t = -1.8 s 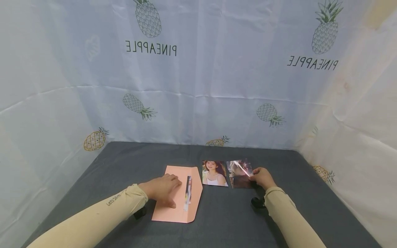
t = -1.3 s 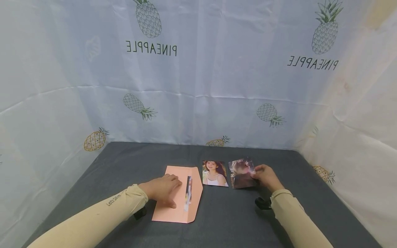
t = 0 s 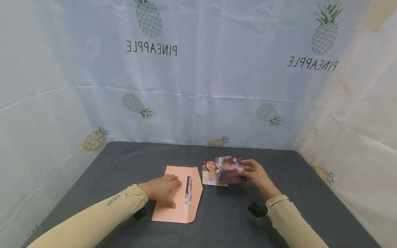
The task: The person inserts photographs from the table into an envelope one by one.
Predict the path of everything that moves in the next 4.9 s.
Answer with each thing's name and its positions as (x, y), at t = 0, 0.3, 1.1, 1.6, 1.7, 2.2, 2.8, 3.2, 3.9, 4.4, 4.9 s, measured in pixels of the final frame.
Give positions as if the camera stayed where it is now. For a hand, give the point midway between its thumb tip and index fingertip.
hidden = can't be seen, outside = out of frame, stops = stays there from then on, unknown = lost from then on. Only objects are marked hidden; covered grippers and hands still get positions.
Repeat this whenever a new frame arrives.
dark purple photograph: (230, 169) (224, 172) (211, 182) (207, 182) (206, 182) (204, 184) (202, 187) (200, 189) (199, 190) stops
right hand: (240, 168) (235, 170) (219, 177) (214, 177) (213, 178) (211, 179) (210, 183) (206, 186) (207, 184) (204, 186) (200, 187)

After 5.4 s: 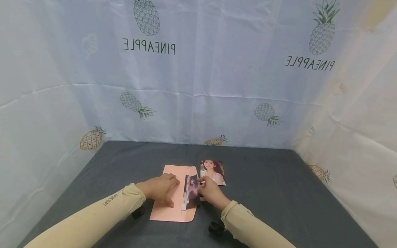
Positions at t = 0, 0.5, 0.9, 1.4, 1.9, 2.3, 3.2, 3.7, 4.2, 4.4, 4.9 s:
right hand: (197, 188) (194, 190) (192, 191) (190, 193) (189, 194) stops

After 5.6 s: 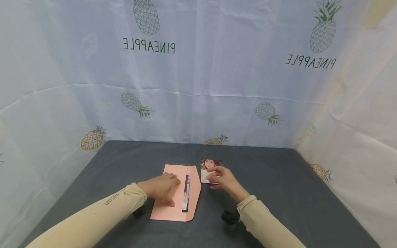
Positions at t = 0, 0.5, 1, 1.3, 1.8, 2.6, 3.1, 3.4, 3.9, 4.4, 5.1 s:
photograph of woman in white top: (212, 170) (212, 170) (212, 170) (212, 170) (213, 172) (213, 170) (216, 168) (216, 167) (209, 174) (207, 180) (204, 183)
right hand: (208, 176) (225, 171) (224, 175) (223, 176) (222, 178) (222, 179) (228, 172) (227, 169) (220, 175) (217, 179) (213, 178)

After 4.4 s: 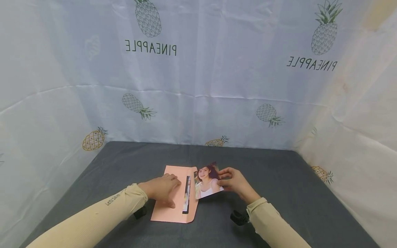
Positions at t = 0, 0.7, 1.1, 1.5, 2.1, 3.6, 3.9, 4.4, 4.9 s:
photograph of woman in white top: (208, 181) (205, 184) (204, 184) (203, 185) (200, 186) (195, 190) (194, 190) (193, 191) (191, 193)
right hand: (218, 180) (213, 180) (212, 181) (211, 183) (207, 186) (198, 190) (196, 191) (193, 193) (191, 194)

